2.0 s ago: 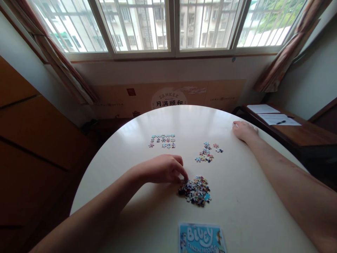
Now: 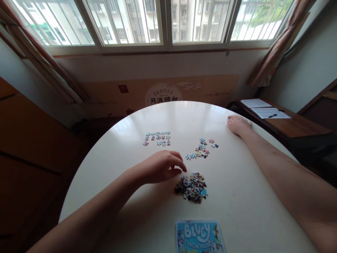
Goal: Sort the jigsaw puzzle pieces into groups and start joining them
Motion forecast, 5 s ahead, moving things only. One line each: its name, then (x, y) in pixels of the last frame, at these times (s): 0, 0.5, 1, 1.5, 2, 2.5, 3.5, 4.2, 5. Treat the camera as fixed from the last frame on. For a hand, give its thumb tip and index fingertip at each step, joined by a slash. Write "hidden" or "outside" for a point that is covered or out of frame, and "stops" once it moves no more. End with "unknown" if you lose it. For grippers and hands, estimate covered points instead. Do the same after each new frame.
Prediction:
pale blue-lilac puzzle piece: hidden (181, 168) (177, 165) (163, 160) (151, 156) (151, 156) (151, 145) stops
left hand: (179, 172)/(187, 175) (176, 168)/(181, 171) (173, 166)/(178, 164) (153, 162)/(156, 167) (143, 145)/(142, 149) (147, 157)/(151, 157) (138, 134)/(141, 134) (150, 144)/(153, 144) (143, 146)/(146, 146)

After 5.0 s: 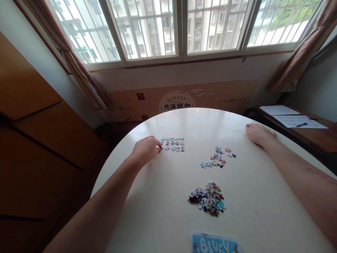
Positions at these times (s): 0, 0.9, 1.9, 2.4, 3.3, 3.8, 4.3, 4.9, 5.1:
left hand: (159, 149)/(161, 149) (172, 150)/(175, 151) (172, 149)/(175, 151) (177, 151)/(178, 152) (179, 153)/(182, 155) (179, 152)/(182, 154) (193, 178)/(196, 177) (198, 195)/(198, 192) (198, 194)/(199, 191)

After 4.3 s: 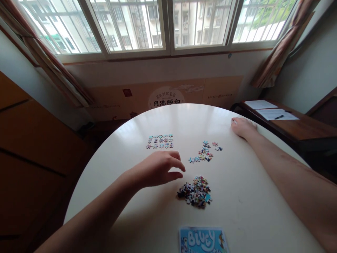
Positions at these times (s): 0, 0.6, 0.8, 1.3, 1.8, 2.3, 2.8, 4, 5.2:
blue and purple puzzle piece: hidden hidden hidden (186, 181) (167, 161) (168, 160) (170, 154) stops
left hand: (181, 176)/(183, 174) (186, 192)/(186, 188) (186, 191)/(187, 187) (182, 182)/(184, 182) (164, 161)/(170, 161) (163, 161)/(168, 161) (168, 154)/(171, 155) (188, 190)/(190, 185) (195, 184)/(201, 175)

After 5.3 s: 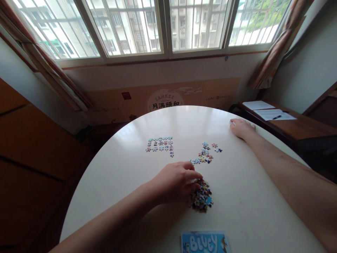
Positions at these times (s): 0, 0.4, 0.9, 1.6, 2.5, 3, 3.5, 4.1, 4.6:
pastel multicolored puzzle piece: hidden hidden hidden (186, 172) (195, 163) (199, 164) stops
dark teal and orange puzzle piece: hidden hidden hidden (201, 180) (201, 180) (202, 180) (200, 175) (156, 175) hidden
left hand: (197, 187)/(203, 181) (196, 188)/(199, 187) (199, 186)/(206, 185) (190, 175)/(195, 177) (190, 167)/(193, 167) (186, 175)/(201, 181) (183, 173)/(199, 175) (145, 170)/(151, 174) (158, 174)/(151, 177)

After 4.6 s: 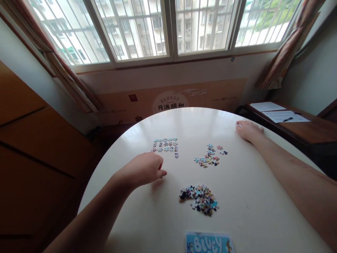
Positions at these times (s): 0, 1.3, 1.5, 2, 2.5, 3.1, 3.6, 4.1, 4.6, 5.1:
dark teal and orange puzzle piece: hidden (160, 161) (168, 158) (171, 157) stops
left hand: (163, 173)/(156, 176) (155, 162)/(158, 164) (164, 159)/(166, 161) (169, 157)/(171, 160) (169, 157)/(172, 159) (172, 157)/(177, 157) (166, 153)/(170, 157) (168, 154)/(171, 157) (192, 183)/(199, 182) (199, 190)/(202, 188)

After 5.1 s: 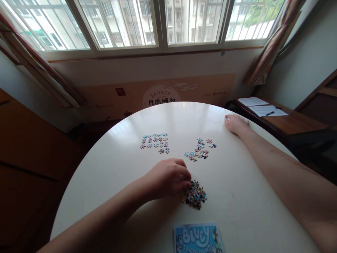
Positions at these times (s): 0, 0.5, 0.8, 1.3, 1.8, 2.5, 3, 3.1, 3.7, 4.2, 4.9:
pink and navy puzzle piece: (189, 182) (188, 173) (183, 164) (188, 162) (197, 165) stops
reddish patterned puzzle piece: hidden hidden hidden hidden hidden hidden (195, 175) (188, 167) (191, 161) (194, 160) (194, 160)
left hand: (188, 185)/(191, 183) (185, 171)/(187, 173) (181, 165)/(184, 162) (182, 165)/(186, 167) (189, 177)/(198, 178) (199, 192)/(203, 192) (192, 173)/(192, 175) (186, 165)/(186, 168) (186, 168)/(191, 171) (192, 185)/(204, 187) (197, 192)/(200, 193)

